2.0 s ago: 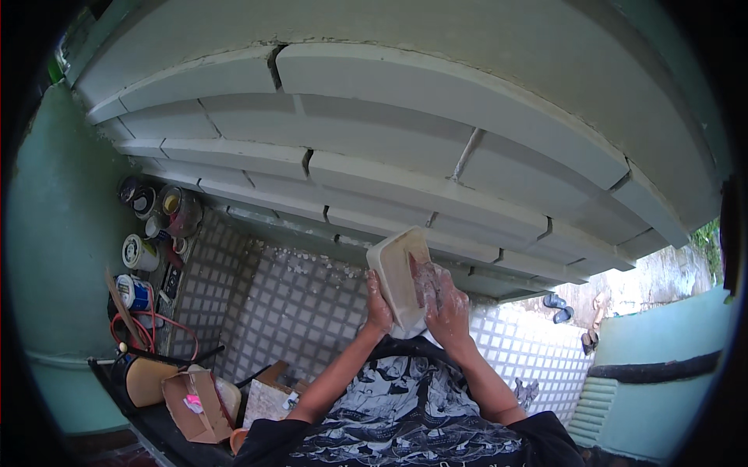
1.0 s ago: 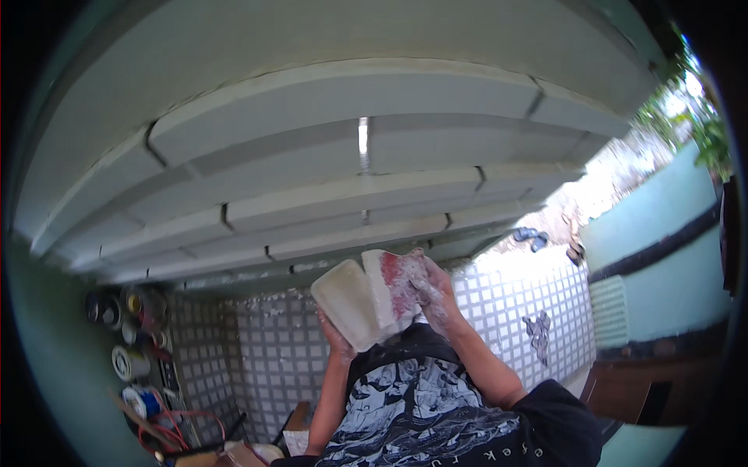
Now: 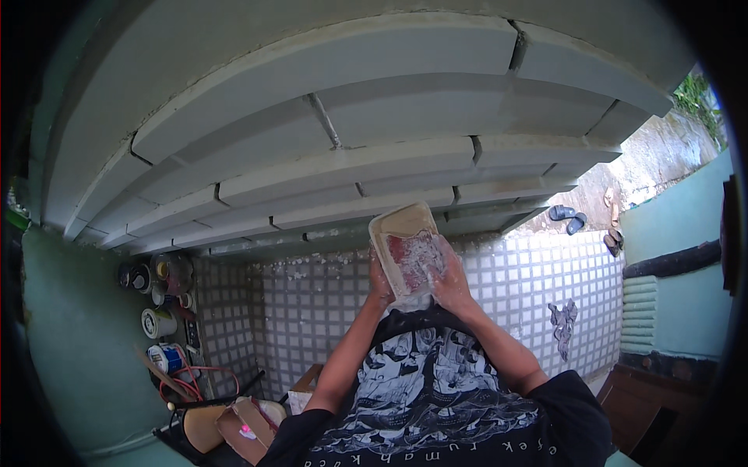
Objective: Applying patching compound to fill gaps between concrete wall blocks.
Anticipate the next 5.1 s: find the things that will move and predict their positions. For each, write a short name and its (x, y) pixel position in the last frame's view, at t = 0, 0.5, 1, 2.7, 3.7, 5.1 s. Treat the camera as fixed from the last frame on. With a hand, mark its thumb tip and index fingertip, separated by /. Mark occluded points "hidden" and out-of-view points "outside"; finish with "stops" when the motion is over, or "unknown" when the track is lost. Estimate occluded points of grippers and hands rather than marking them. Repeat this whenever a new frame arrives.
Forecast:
rectangular plastic tub: (407, 252) (408, 256) (376, 288) hidden hidden hidden
wide red paint-crusted brush: (415, 259) (453, 238) (535, 145) (508, 126) (490, 140) (486, 134)
left hand: (368, 248)/(394, 233) (380, 255)/(398, 237) (346, 294)/(361, 275) unknown
right hand: (427, 268)/(437, 236) (462, 232)/(457, 215) (530, 157)/(538, 144) (510, 146)/(519, 129) (485, 156)/(485, 140) (501, 154)/(506, 142)

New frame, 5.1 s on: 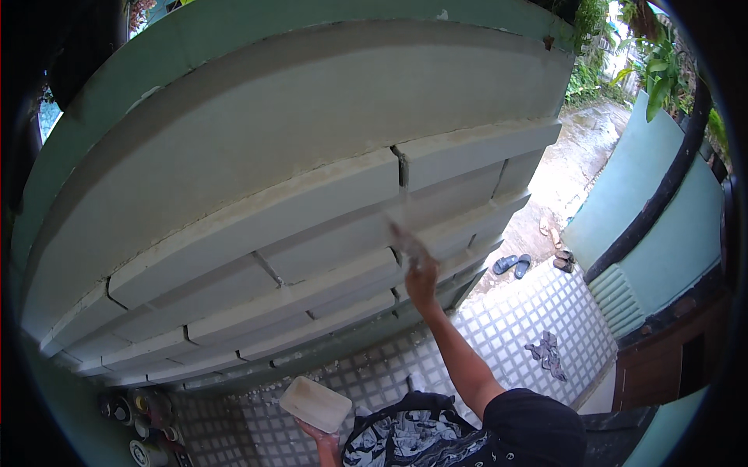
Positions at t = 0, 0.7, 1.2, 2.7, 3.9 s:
wide red paint-crusted brush: (404, 238) (435, 244) (439, 236) (439, 239) (441, 221)
right hand: (421, 251)/(423, 239) (434, 248)/(438, 243) (442, 232)/(441, 228) (441, 236)/(447, 226) (436, 236)/(440, 224)

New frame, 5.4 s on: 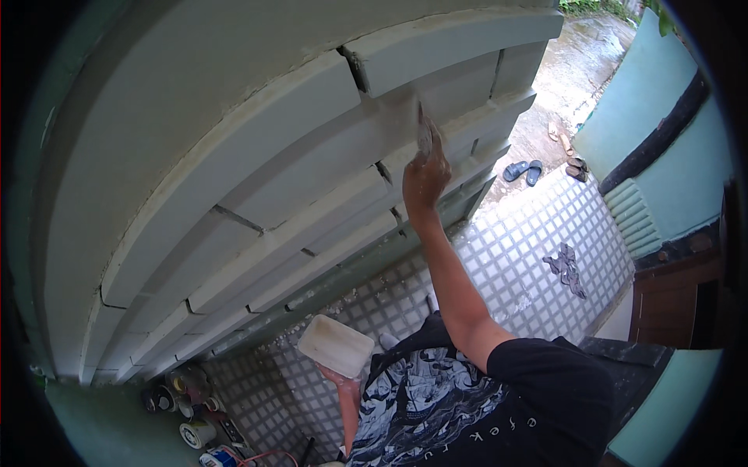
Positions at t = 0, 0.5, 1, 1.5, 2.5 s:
wide red paint-crusted brush: (424, 128) (430, 128) (383, 152) (376, 166) (391, 141)
right hand: (423, 149)/(429, 125) (426, 148)/(434, 128) (366, 185)/(365, 162) (381, 195)/(377, 170) (386, 173)/(391, 154)

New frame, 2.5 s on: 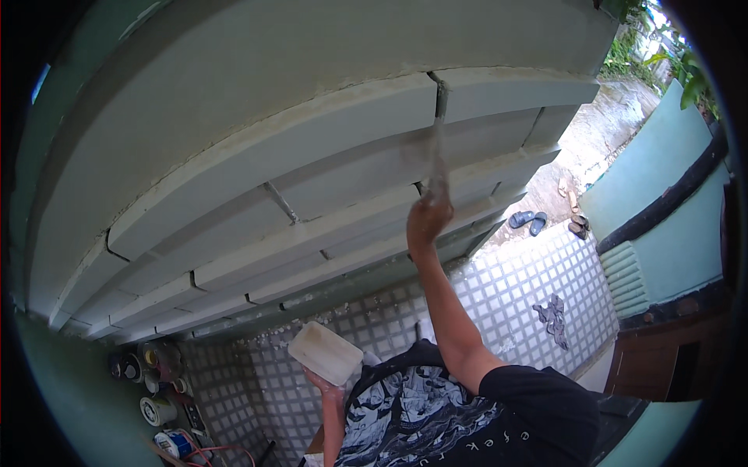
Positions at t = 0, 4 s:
right hand: (426, 193)/(434, 177) (457, 195)/(456, 180)

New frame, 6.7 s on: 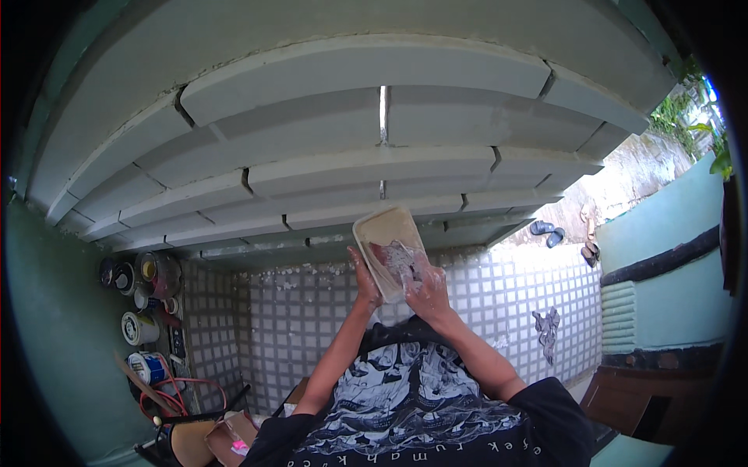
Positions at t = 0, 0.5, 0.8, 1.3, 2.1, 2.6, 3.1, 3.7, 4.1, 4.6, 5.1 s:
rectangular plastic tub: (392, 253) (381, 256) (396, 254) (412, 252) (388, 278) hidden hidden (347, 243) (357, 241) (371, 248) (369, 256)
wide red paint-crusted brush: (399, 260) (413, 250) (413, 249) (422, 244) (511, 198) (507, 170) (470, 151) (501, 158) (518, 144) (526, 150) (518, 148)
left hand: (346, 249)/(378, 234) (348, 257)/(376, 237) (362, 257)/(379, 237) (383, 254)/(397, 236) (364, 281)/(375, 266) unknown
right hand: (406, 279)/(412, 255) (420, 259)/(433, 234) (413, 268)/(417, 248) (431, 255)/(437, 227) (509, 204)/(512, 195) (515, 177)/(514, 172) (471, 160)/(472, 160) (501, 162)/(512, 157) (522, 143)/(519, 137) (530, 144)/(528, 141) (524, 150)/(527, 147)

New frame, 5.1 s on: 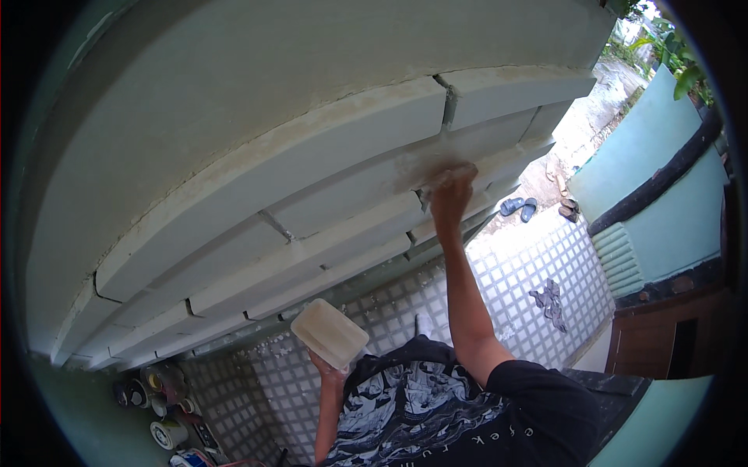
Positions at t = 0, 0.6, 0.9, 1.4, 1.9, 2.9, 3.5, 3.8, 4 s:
rectangular plastic tub: (330, 334) (326, 335) (328, 334) (327, 337) (329, 334) (338, 330) (336, 328) (344, 324) (351, 305)
wide red paint-crusted brush: (444, 175) (474, 169) (450, 176) (464, 177) (405, 196) (383, 221) (437, 178) (383, 216) (400, 233)
left hand: (307, 340)/(318, 323) (304, 345)/(316, 327) (304, 342)/(315, 325) (304, 344)/(315, 326) (306, 339)/(318, 323) (310, 333)/(325, 316) (311, 331)/(322, 312) (318, 332)/(329, 313) (322, 313)/(337, 294)
right hand: (452, 175)/(455, 168) (471, 172)/(476, 165) (448, 180)/(459, 167) (461, 183)/(470, 170) (411, 210)/(416, 189) (385, 247)/(379, 223) (421, 216)/(427, 187) (383, 243)/(377, 220) (407, 256)/(409, 236)

